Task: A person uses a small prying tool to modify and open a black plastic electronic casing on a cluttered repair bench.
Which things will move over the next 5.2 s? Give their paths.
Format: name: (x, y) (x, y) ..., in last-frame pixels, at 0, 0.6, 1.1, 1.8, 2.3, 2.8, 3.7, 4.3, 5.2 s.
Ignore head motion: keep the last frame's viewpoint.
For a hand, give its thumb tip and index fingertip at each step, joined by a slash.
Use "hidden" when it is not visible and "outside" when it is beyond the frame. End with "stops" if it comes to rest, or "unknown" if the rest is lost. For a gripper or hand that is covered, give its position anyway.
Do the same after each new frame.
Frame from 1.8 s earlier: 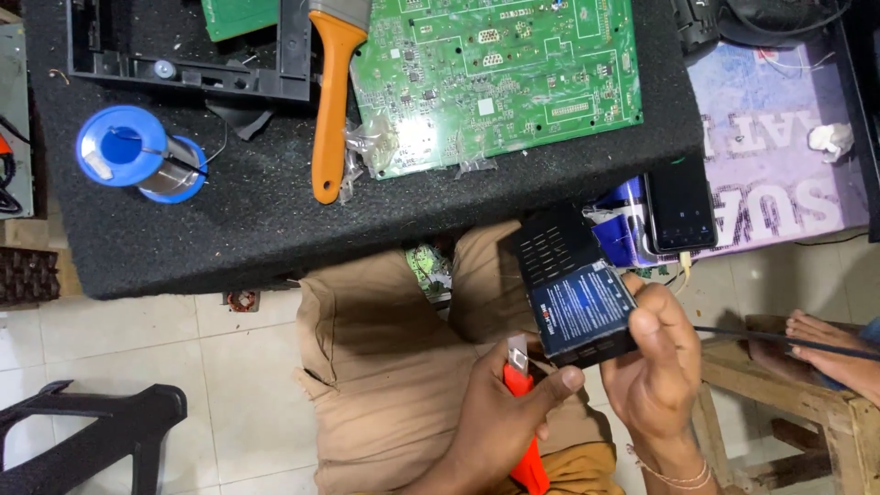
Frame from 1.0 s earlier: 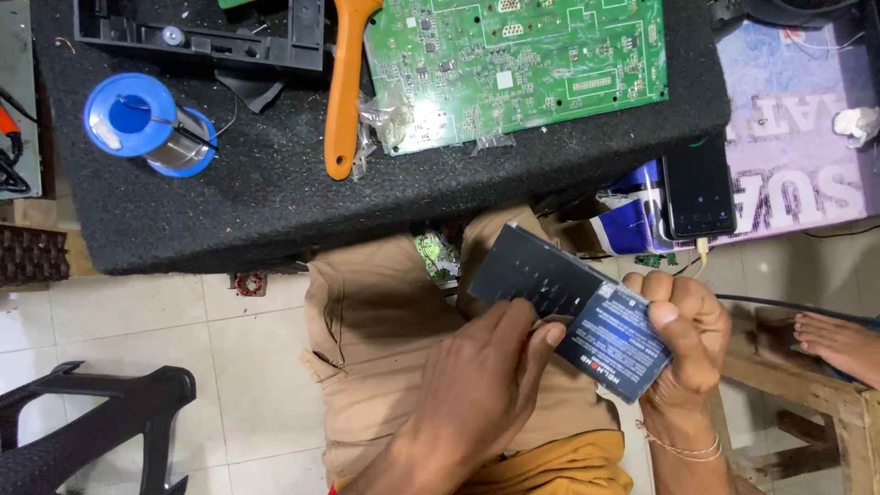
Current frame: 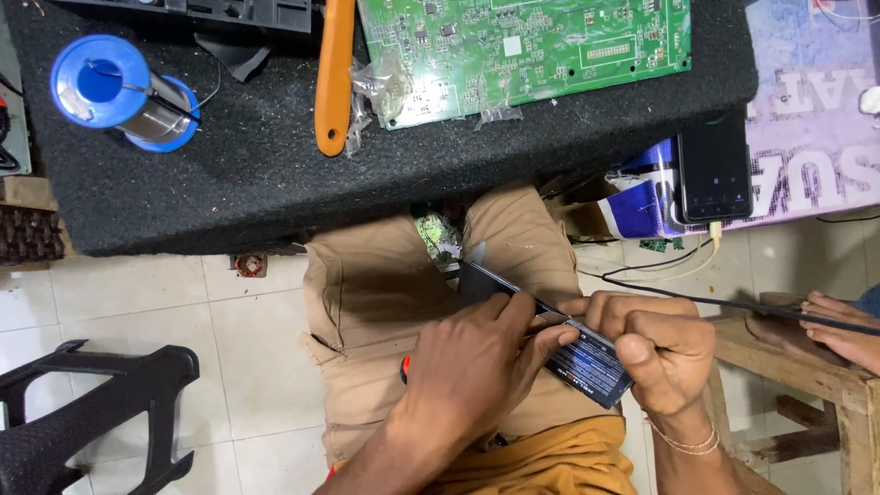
black plastic casing with blue label: (561, 338) (556, 342) (552, 334) (545, 347) (539, 338) (522, 329) (534, 325) (532, 333) (815, 475)
red utility knife: (461, 353) (463, 355) (462, 352) (450, 354) (447, 355) (451, 368) (447, 337) (454, 346) (502, 365)
left hand: (571, 337)/(521, 331) (550, 326)/(511, 340) (552, 330)/(513, 325) (546, 332)/(505, 344) (540, 338)/(499, 346) (561, 380)/(509, 376) (538, 304)/(495, 322) (535, 325)/(495, 338) outside/(677, 416)
right hand: (625, 340)/(640, 367) (598, 329)/(624, 356) (598, 321)/(613, 353) (585, 351)/(611, 364) (578, 331)/(609, 349) (585, 306)/(609, 330) (588, 278)/(589, 328) (577, 290)/(596, 329) unknown

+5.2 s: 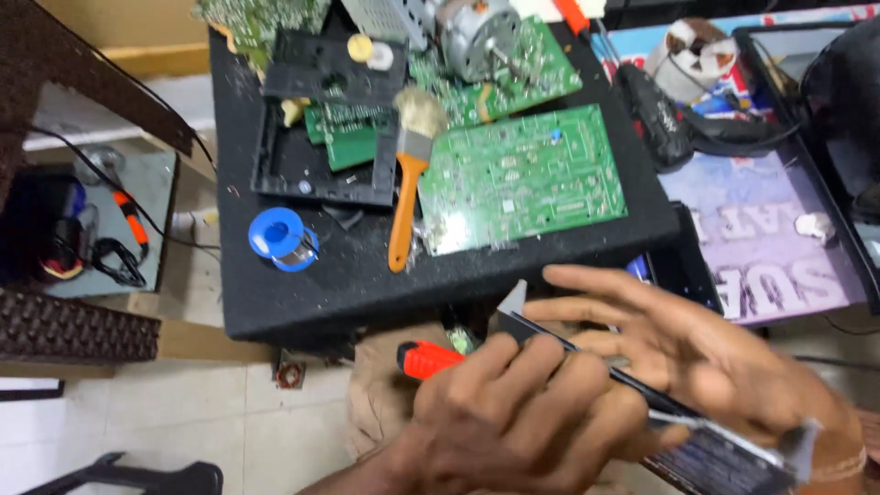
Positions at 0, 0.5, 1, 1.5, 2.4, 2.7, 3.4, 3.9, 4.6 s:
black plastic casing with blue label: (657, 415) (634, 273) (581, 33) (593, 1) (569, 23) (548, 21) (581, 20) (560, 8) (557, 16)
red utility knife: (502, 381) (468, 205) (461, 147) (453, 141) hidden hidden (510, 105) (516, 106) (497, 118)
left hand: (684, 439)/(605, 408) (652, 243)/(563, 245) (616, 133)/(529, 150) (523, 122)/(510, 138) (537, 19)/(507, 52) (516, 20)/(504, 52) (565, 69)/(525, 99) (574, 87)/(513, 113) (534, 82)/(503, 121)
right hand: (686, 372)/(545, 279) (542, 182)/(476, 200) outside outside outside outside outside outside outside

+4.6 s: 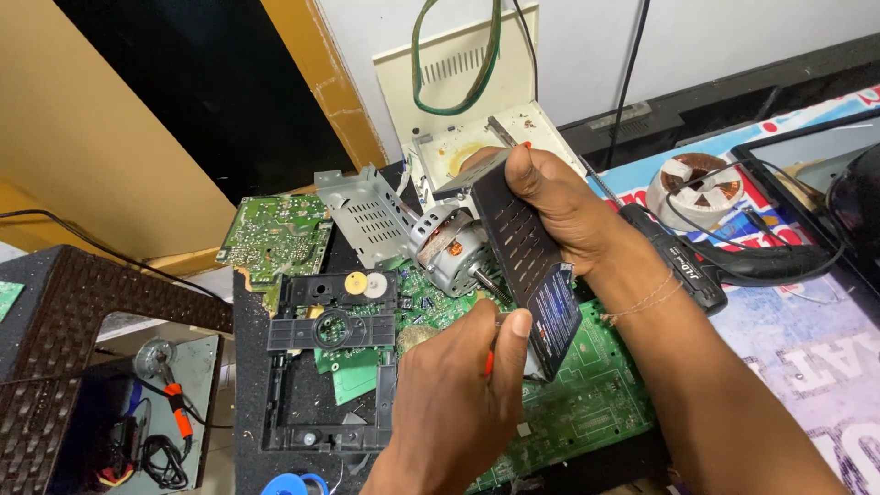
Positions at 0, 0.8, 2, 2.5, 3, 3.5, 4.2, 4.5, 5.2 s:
black plastic casing with blue label: (528, 261) (526, 262) (531, 243) (513, 247) (499, 243) (494, 244) (496, 247) (509, 234) (494, 253)
red utility knife: (488, 363) (479, 350) (450, 347) (416, 355) (406, 358) (403, 363) (405, 367) (426, 380) (404, 359)
left hand: (518, 324)/(495, 360) (516, 319)/(479, 349) (502, 320)/(450, 344) (496, 310)/(455, 339) (469, 290)/(448, 318) (464, 290)/(450, 323) (476, 299)/(457, 334) (508, 321)/(484, 355) (491, 307)/(453, 313)
right hand: (513, 155)/(464, 179) (505, 142)/(471, 182) (529, 126)/(492, 151) (499, 144)/(473, 161) (480, 148)/(472, 177) (486, 164)/(452, 188) (466, 204)/(435, 191) (479, 186)/(447, 172) (466, 215)/(426, 210)

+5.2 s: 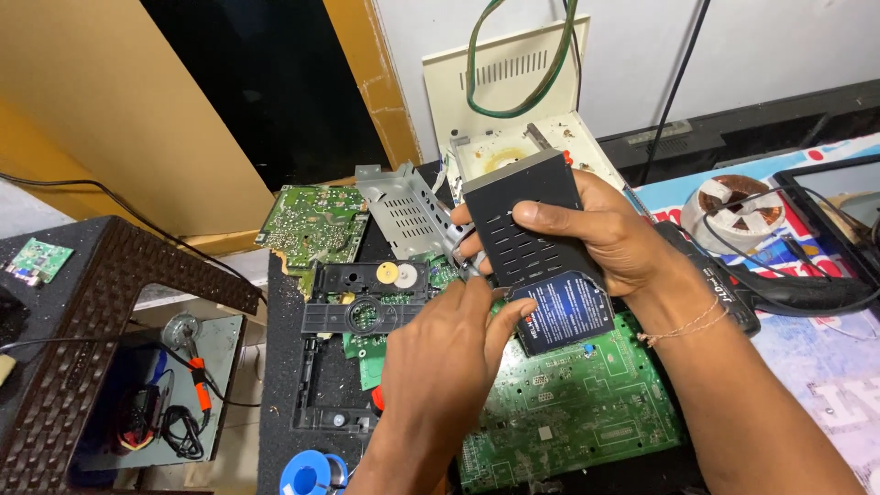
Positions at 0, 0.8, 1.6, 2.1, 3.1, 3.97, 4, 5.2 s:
black plastic casing with blue label: (538, 253) (530, 255) (531, 254) (534, 259) (546, 236) (535, 230) (538, 229) (528, 250)
red utility knife: (435, 351) (433, 351) (432, 351) (432, 347) (432, 331) (437, 347) (443, 351) (431, 338)
left hand: (526, 307)/(485, 311) (514, 298)/(488, 315) (519, 304)/(487, 322) (523, 310)/(488, 331) (520, 300)/(480, 307) (533, 310)/(497, 339) (544, 318)/(505, 349) (511, 296)/(481, 320)
right hand: (516, 214)/(473, 207) (510, 216)/(468, 212) (508, 217)/(470, 208) (509, 216)/(470, 213) (532, 200)/(475, 201) (520, 186)/(486, 171) (520, 183)/(488, 166) (506, 207)/(465, 199)

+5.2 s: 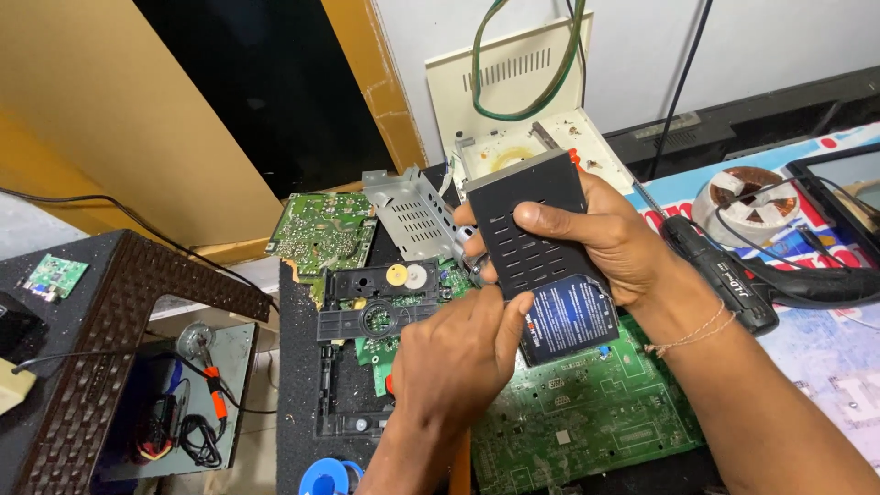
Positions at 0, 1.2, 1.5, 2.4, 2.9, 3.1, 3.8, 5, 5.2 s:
black plastic casing with blue label: (540, 257) (557, 266) (559, 247) (568, 237) (560, 236) (559, 245) (560, 238) (555, 251) (555, 249)
left hand: (524, 301)/(494, 326) (538, 313)/(497, 337) (554, 314)/(498, 324) (545, 307)/(488, 321) (528, 294)/(491, 309) (528, 298)/(497, 325) (543, 302)/(485, 310) (533, 302)/(499, 329) (534, 300)/(500, 330)
right hand: (518, 215)/(475, 207) (528, 216)/(480, 213) (543, 204)/(491, 201) (552, 198)/(511, 190) (545, 201)/(489, 193) (537, 204)/(498, 188) (540, 200)/(501, 190) (522, 206)/(491, 191) (522, 204)/(496, 185)

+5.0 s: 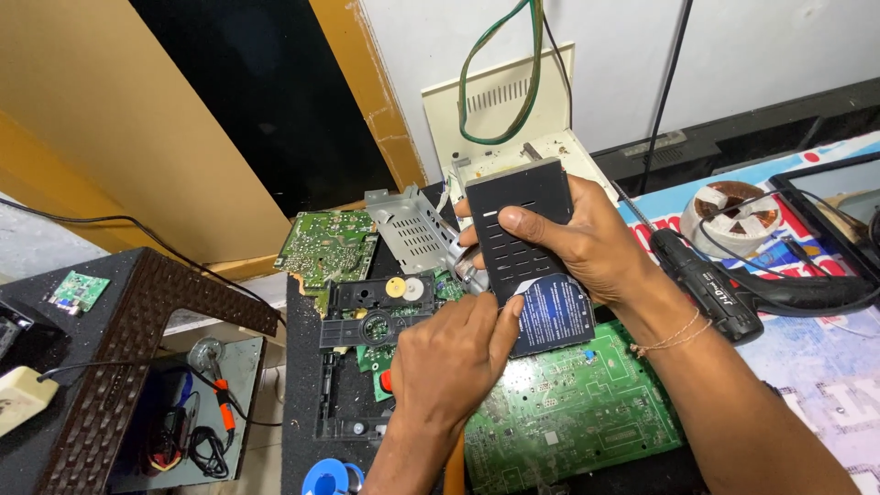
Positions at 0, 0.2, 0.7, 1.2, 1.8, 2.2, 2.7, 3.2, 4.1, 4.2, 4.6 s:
black plastic casing with blue label: (529, 258) (530, 256) (530, 253) (529, 251) (530, 252) (531, 253) (531, 257) (533, 260) (541, 249) (546, 244) (563, 235)
left hand: (517, 307)/(487, 334) (517, 306)/(487, 334) (518, 308)/(488, 335) (520, 307)/(492, 336) (524, 311)/(496, 337) (531, 317)/(500, 343) (541, 325)/(507, 347) (549, 330)/(511, 350) (557, 330)/(510, 340) (560, 325)/(508, 337) (562, 319)/(505, 341)
right hand: (497, 218)/(474, 207) (498, 217)/(478, 201) (500, 213)/(478, 200) (497, 209)/(483, 195) (500, 211)/(487, 192) (499, 211)/(483, 198) (498, 216)/(477, 203) (500, 219)/(483, 204) (516, 206)/(490, 195) (522, 200)/(494, 189) (548, 186)/(506, 181)

